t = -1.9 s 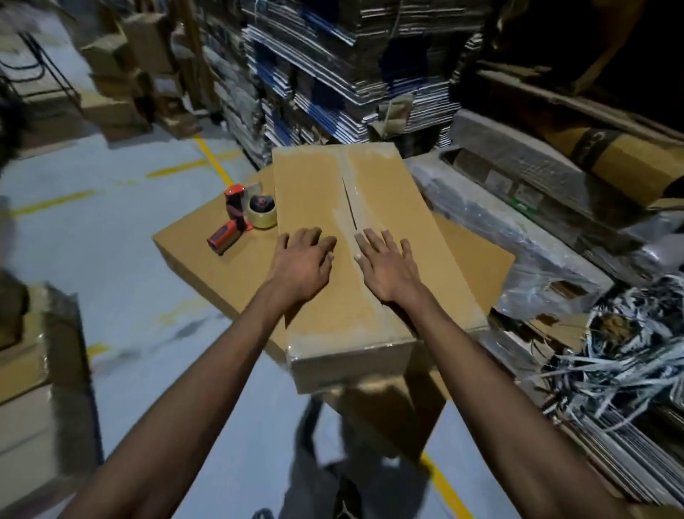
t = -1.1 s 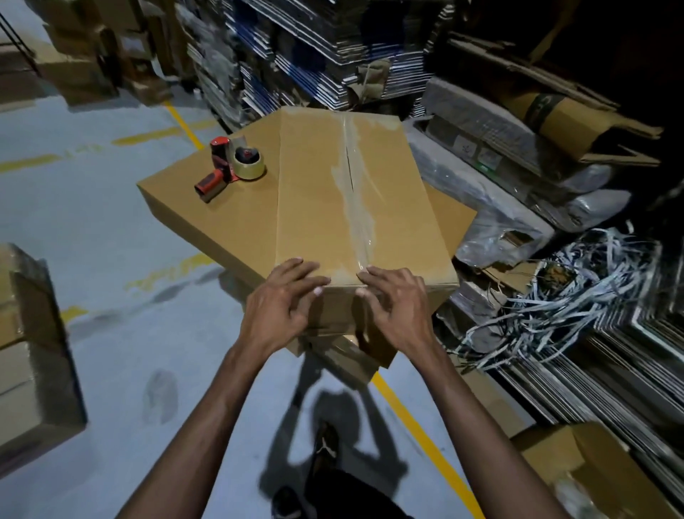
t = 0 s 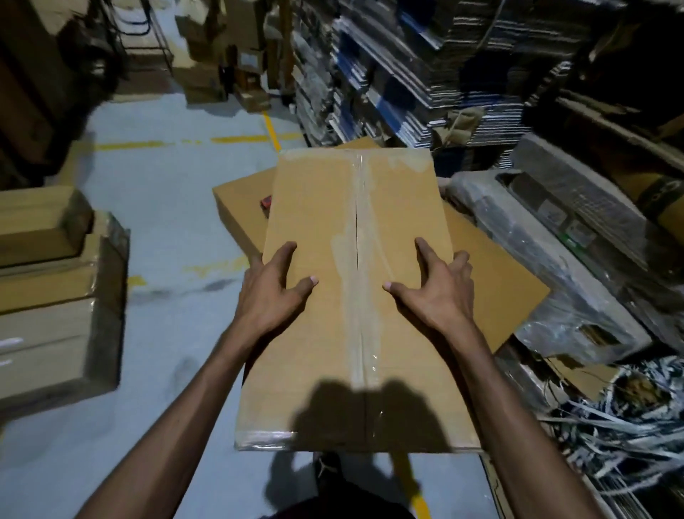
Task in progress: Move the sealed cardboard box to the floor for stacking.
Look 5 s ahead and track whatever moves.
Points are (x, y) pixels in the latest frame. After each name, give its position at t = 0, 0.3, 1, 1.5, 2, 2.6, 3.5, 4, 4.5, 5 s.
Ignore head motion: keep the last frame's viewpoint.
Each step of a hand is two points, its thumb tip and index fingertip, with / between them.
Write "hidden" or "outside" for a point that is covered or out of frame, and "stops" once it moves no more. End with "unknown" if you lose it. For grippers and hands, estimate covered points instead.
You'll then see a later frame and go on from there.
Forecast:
smooth brown cardboard box with clear tape: (358, 294) (246, 336) (36, 411) outside outside outside outside stops
left hand: (314, 275)/(294, 242) (172, 335)/(140, 298) outside outside outside outside outside outside outside outside
right hand: (387, 280)/(423, 236) (271, 324)/(303, 262) (52, 389)/(60, 330) outside outside outside outside outside outside outside

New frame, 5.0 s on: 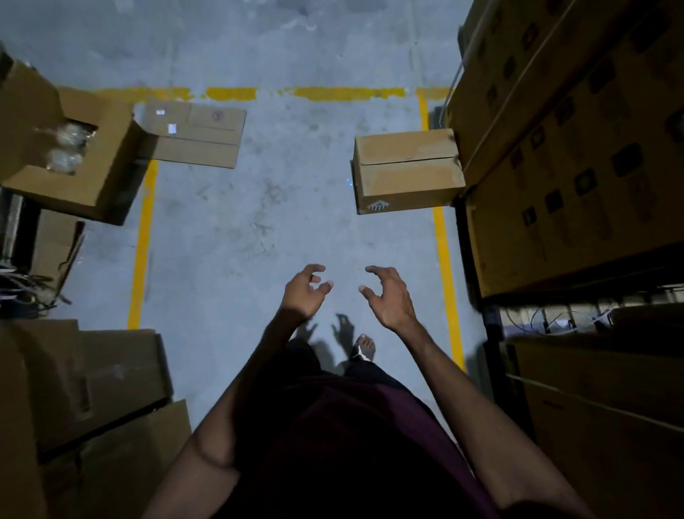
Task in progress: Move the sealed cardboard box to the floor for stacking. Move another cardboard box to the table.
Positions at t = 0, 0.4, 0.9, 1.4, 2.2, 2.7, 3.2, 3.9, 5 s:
cardboard box with torn, peeled top flaps: (407, 169) (407, 169) (407, 169) (407, 169) (406, 172) (406, 166) (408, 151) (210, 298) outside
left hand: (329, 285)/(325, 274) (327, 188)/(324, 188) (334, 118)/(339, 108) (415, 61)/(424, 59) (404, 148)/(417, 140) (400, 140)/(418, 133) (414, 103)/(458, 109) (243, 276)/(267, 339) outside
right hand: (363, 287)/(368, 271) (359, 204)/(367, 194) (376, 135)/(387, 127) (426, 94)/(441, 92) (403, 170)/(424, 172) (403, 154)/(423, 172) (384, 130)/(405, 160) (179, 271)/(121, 330) outside

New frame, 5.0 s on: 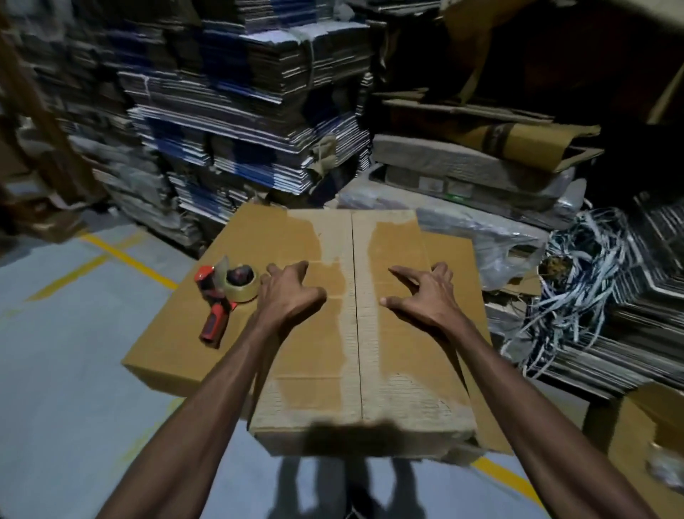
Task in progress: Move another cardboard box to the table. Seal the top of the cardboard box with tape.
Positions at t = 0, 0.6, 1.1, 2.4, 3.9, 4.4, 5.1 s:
cardboard box with torn, peeled top flaps: (356, 321) (351, 251) (346, 242) (317, 244) (302, 254) stops
red handheld tape dispenser: (223, 294) (223, 294) (223, 294) (222, 266) (284, 175) (345, 164) (380, 146)
left hand: (324, 293)/(305, 262) (325, 219)/(314, 199) (319, 209)/(315, 189) (218, 268)/(216, 277) (268, 188)/(260, 190) (342, 181)/(336, 181) (365, 168)/(361, 167)
right hand: (381, 298)/(395, 264) (367, 228)/(384, 210) (353, 215)/(376, 205) (229, 260)/(239, 223) (309, 179)/(302, 165) (384, 192)/(379, 196) (398, 174)/(382, 187)

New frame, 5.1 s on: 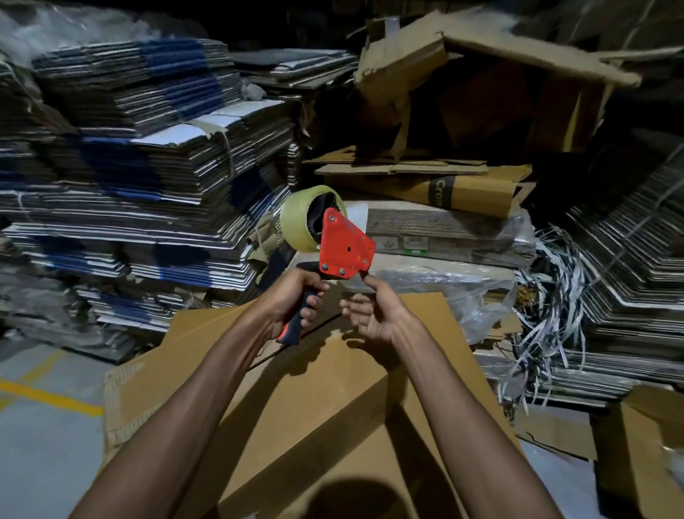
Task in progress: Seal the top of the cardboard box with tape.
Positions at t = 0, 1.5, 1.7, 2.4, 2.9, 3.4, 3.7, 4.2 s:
cardboard box with torn, peeled top flaps: (267, 380) (267, 380) (267, 380) (261, 402) (276, 394) (272, 389) (280, 387) (273, 392)
red handheld tape dispenser: (329, 241) (302, 312) (304, 313) (308, 312) (324, 313) (296, 328) (252, 342) (213, 359)
left hand: (323, 289)/(318, 291) (278, 354)/(277, 356) (281, 356)/(278, 358) (280, 348)/(276, 350) (294, 340)/(281, 340) (267, 358)/(251, 360) (226, 373)/(205, 380) (185, 389)/(163, 397)
right hand: (363, 278)/(347, 299) (371, 297)/(378, 305) (374, 304)/(382, 314) (351, 303)/(365, 308) (361, 313)/(379, 313) (356, 312)/(383, 312) (358, 312)/(385, 311) (356, 322)/(370, 307)

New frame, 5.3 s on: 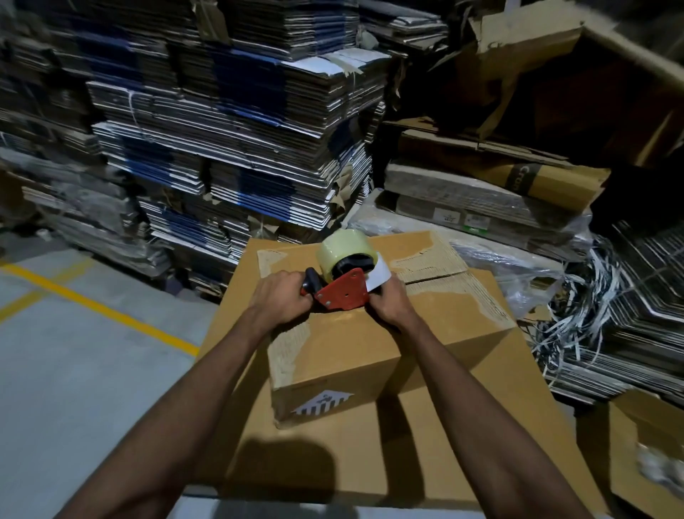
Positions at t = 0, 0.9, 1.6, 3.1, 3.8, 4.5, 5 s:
cardboard box with torn, peeled top flaps: (379, 316) (384, 316) (386, 314) (386, 311) (415, 295) (413, 298) (405, 294)
red handheld tape dispenser: (345, 275) (344, 277) (265, 283) (260, 283) (310, 276) (281, 303) (274, 312)
left hand: (309, 294)/(300, 289) (309, 293)/(296, 293) (232, 304)/(212, 307) (232, 306)/(208, 312) (275, 308)/(262, 309) (251, 335)/(235, 334) (240, 342)/(231, 331)
right hand: (365, 291)/(364, 281) (365, 290)/(375, 292) (357, 290)/(363, 289) (251, 343)/(303, 301) (316, 328)/(332, 308) (311, 326)/(337, 280) (269, 309)/(319, 282)

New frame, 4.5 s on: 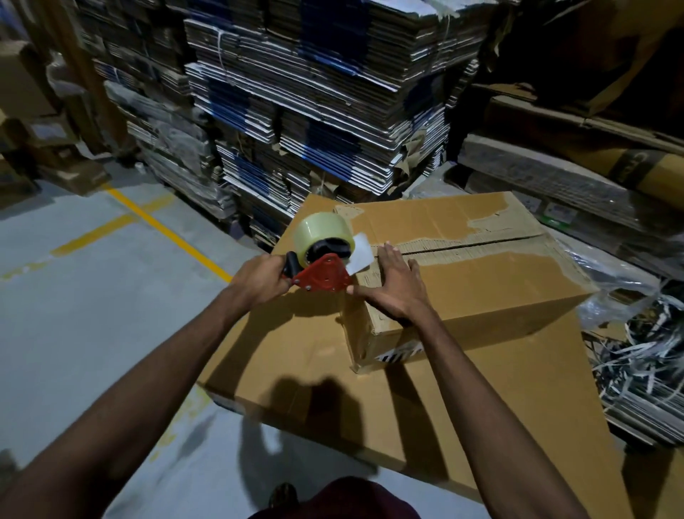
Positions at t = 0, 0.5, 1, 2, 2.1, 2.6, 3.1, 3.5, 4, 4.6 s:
cardboard box with torn, peeled top flaps: (462, 273) (453, 267) (455, 262) (454, 274) (455, 274) (448, 275) (456, 275) (455, 275) (458, 278) (467, 277)
red handheld tape dispenser: (324, 256) (317, 263) (303, 287) (297, 283) (296, 276) stops
left hand: (291, 280)/(277, 275) (281, 284)/(274, 273) (262, 292)/(264, 286) (299, 304)/(282, 293) (308, 275)/(298, 268) (367, 243)/(365, 238) (427, 252)/(424, 251) (453, 253)/(443, 255) (456, 259)/(442, 256) (396, 255)/(381, 249)
right hand: (349, 282)/(384, 242) (309, 254)/(365, 241) (332, 268)/(360, 251) (338, 281)/(348, 255) (346, 275)/(346, 259) (426, 250)/(425, 247) (448, 252)/(446, 257) (558, 261)/(553, 261) (566, 259)/(566, 269) (468, 260)/(478, 238)

